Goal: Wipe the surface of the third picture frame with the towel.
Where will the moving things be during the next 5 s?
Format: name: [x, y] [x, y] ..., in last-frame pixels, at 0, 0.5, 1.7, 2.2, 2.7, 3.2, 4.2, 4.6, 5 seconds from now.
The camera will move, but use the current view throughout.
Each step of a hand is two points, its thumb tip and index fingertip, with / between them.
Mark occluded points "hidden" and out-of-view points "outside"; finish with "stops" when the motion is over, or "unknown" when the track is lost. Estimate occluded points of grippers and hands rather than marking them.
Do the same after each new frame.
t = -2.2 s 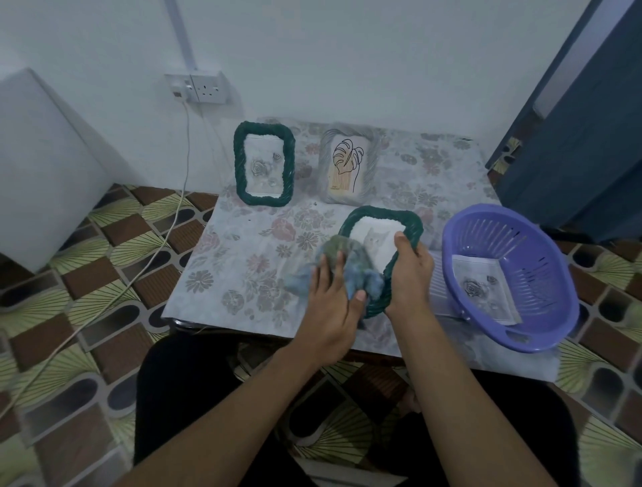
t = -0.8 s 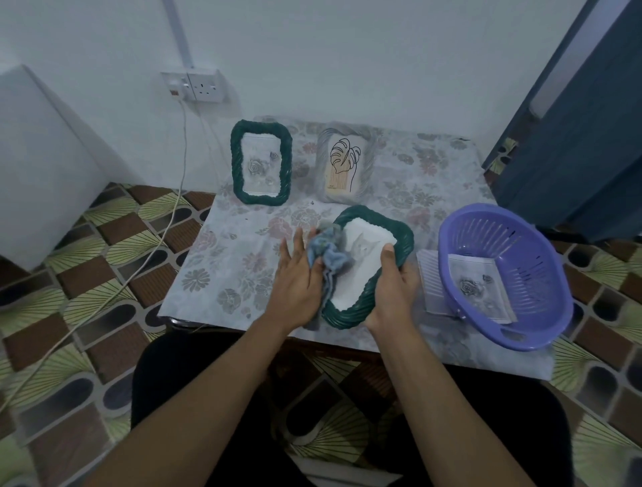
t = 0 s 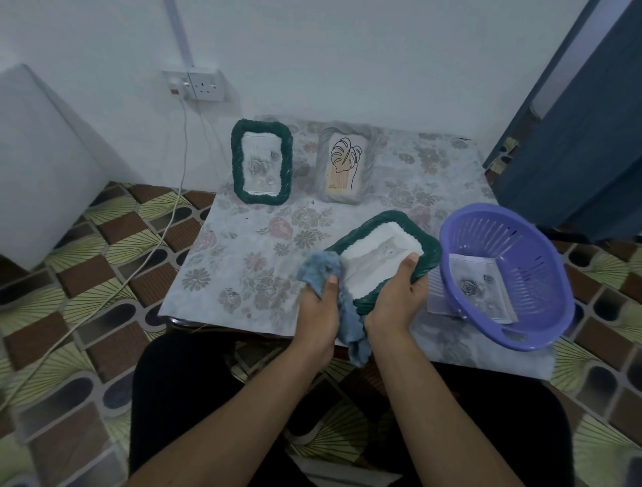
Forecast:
green picture frame with cat picture: [381, 261] [352, 271] [362, 255] [368, 252] [370, 238] [357, 258] [331, 300] [322, 291] [311, 321]
blue-green towel: [331, 286] [289, 261] [322, 248] [317, 242] [337, 258] [302, 236] [318, 265] [291, 282] [303, 253]
left hand: [333, 275]/[341, 275] [291, 236]/[292, 268] [334, 270]/[332, 255] [334, 267]/[326, 260] [363, 301]/[349, 257] [299, 239]/[298, 234] [325, 242]/[319, 250] [273, 255]/[276, 253] [297, 236]/[302, 248]
right hand: [407, 255]/[404, 248] [383, 257]/[365, 254] [367, 285]/[366, 266] [370, 281]/[368, 255] [372, 270]/[375, 259] [370, 299]/[354, 266] [353, 281]/[369, 274] [349, 255]/[342, 244] [323, 268]/[311, 254]

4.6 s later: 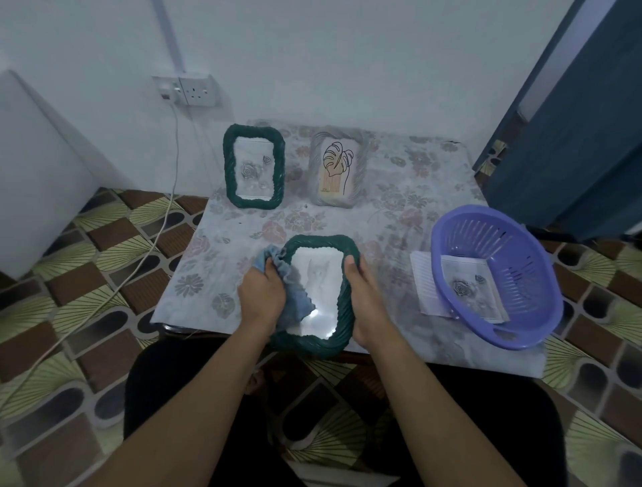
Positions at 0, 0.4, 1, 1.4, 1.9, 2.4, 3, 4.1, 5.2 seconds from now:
green picture frame with cat picture: [316, 294] [306, 325] [315, 313] [327, 296] [339, 294] [337, 290] [341, 288] [348, 275] [356, 258]
blue-green towel: [285, 286] [296, 257] [295, 259] [288, 287] [297, 293] [282, 294] [268, 285] [253, 293] [253, 293]
left hand: [266, 259]/[270, 258] [290, 240]/[296, 252] [294, 238]/[291, 263] [278, 263]/[279, 257] [298, 284]/[302, 294] [293, 278]/[297, 280] [272, 273]/[255, 263] [329, 293]/[328, 284] [355, 304]/[360, 276]
right hand: [342, 258]/[335, 248] [317, 271]/[305, 258] [330, 269]/[318, 267] [350, 258]/[340, 265] [373, 265]/[362, 257] [377, 266]/[367, 259] [375, 266]/[362, 265] [383, 263]/[370, 256] [406, 245]/[357, 244]

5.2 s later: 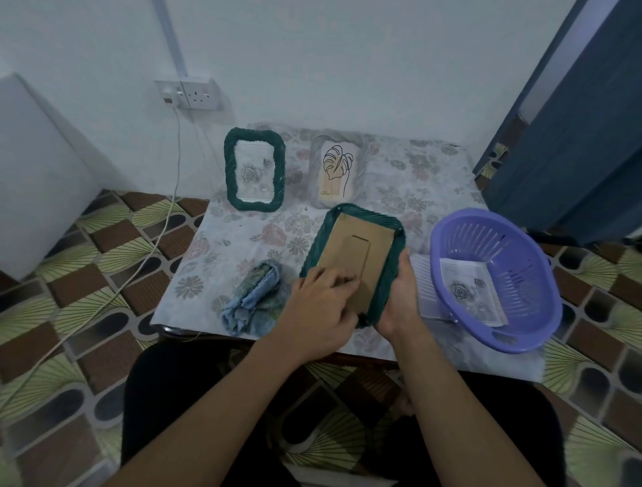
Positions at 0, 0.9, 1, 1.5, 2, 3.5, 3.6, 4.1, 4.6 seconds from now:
green picture frame with cat picture: [355, 261] [335, 296] [333, 302] [374, 259] [351, 258] [416, 182] [418, 180] [422, 184] [420, 185]
left hand: [353, 306]/[358, 278] [349, 289]/[326, 259] [345, 287]/[323, 259] [360, 249]/[345, 223] [320, 255]/[335, 246] [381, 168]/[401, 172] [384, 166]/[403, 171] [392, 175]/[409, 180] [389, 176]/[405, 183]
right hand: [404, 248]/[356, 247] [376, 266]/[342, 271] [378, 271]/[340, 278] [346, 275]/[323, 281] [364, 249]/[347, 242] [444, 200]/[448, 176] [447, 198]/[450, 175] [447, 198]/[450, 185] [439, 203]/[449, 186]

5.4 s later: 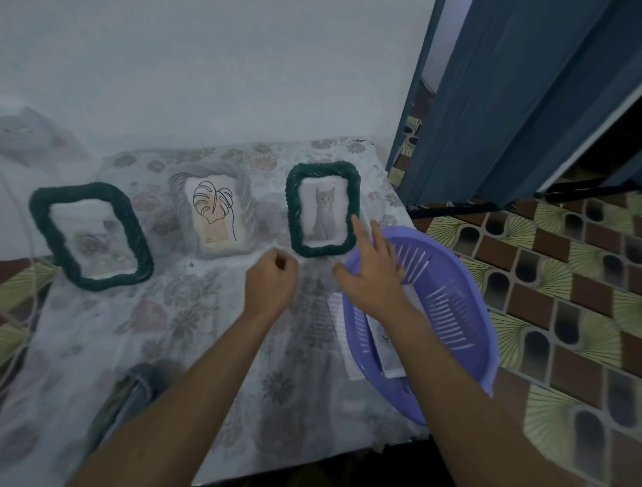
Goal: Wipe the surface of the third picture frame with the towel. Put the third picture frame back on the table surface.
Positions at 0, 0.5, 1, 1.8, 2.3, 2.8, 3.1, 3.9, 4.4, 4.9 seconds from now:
white paper with rose print: [342, 339] [353, 354] [353, 352] [274, 350] [259, 369] [254, 380] [256, 385] [323, 334] [421, 328] [413, 339]
left hand: [290, 257]/[293, 263] [349, 313]/[334, 292] [346, 307]/[340, 304] [257, 339]/[245, 315] [239, 346]/[249, 339] [236, 361]/[233, 349] [236, 368]/[231, 358] [288, 313]/[300, 322] [409, 292]/[398, 287] [379, 291]/[400, 301]
right hand: [334, 260]/[354, 214] [344, 294]/[347, 288] [351, 291]/[352, 300] [302, 332]/[315, 277] [281, 387]/[271, 367] [287, 386]/[276, 358] [287, 390]/[280, 360] [351, 336]/[339, 305] [429, 317]/[424, 300] [419, 315]/[421, 306]

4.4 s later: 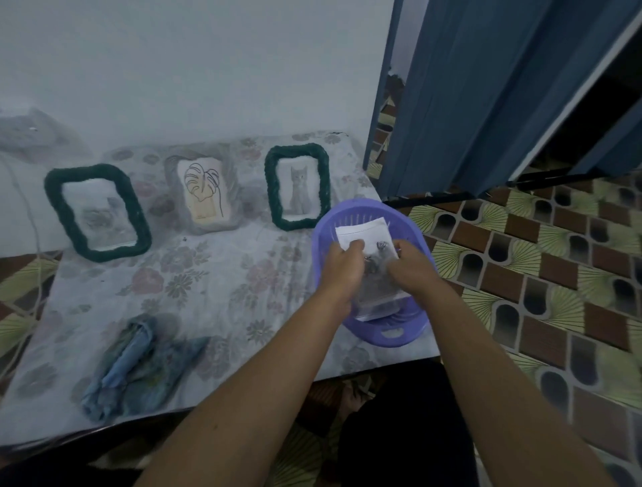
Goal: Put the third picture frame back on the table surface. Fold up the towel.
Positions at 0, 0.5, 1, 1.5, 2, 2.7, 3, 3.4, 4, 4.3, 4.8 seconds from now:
blue-green towel: [138, 369] [138, 369] [138, 369] [138, 369] [138, 369] [138, 369] [138, 369] [161, 353] [158, 354] [159, 344] [130, 332]
white paper with rose print: [371, 266] [370, 284] [370, 284] [363, 286] [360, 287] stops
left hand: [360, 237]/[356, 240] [343, 248]/[361, 255] [348, 247]/[363, 254] [357, 256]/[362, 246] [363, 265]/[360, 250] [316, 226]/[332, 214] [238, 283]/[248, 276] [159, 371]/[162, 357] [154, 359]/[158, 330] [166, 349]/[147, 312] [122, 271]/[117, 278]
right hand: [384, 265]/[380, 253] [379, 268]/[384, 265] [377, 268]/[380, 254] [379, 305]/[377, 266] [378, 309]/[378, 267] [339, 248]/[333, 239] [263, 278]/[254, 275] [198, 359]/[190, 334] [174, 340]/[181, 342] [155, 289]/[179, 309] [188, 274]/[178, 264]

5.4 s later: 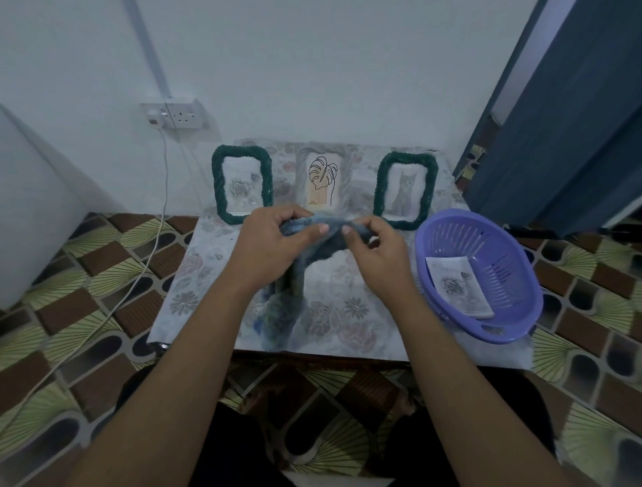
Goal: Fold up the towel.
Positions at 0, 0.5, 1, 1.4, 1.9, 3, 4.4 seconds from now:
blue-green towel: [296, 266] [326, 248] [339, 263] [335, 257] [330, 185] [310, 288] [311, 272]
left hand: [324, 224]/[318, 225] [270, 251]/[282, 229] [262, 233]/[265, 233] [264, 204]/[273, 205] [265, 155]/[269, 152] [246, 314]/[232, 317] [279, 246]/[281, 242]
right hand: [343, 226]/[344, 235] [397, 195]/[391, 210] [410, 204]/[407, 222] [403, 202]/[397, 211] [407, 153]/[393, 163] [365, 299]/[383, 303] [340, 253]/[338, 245]

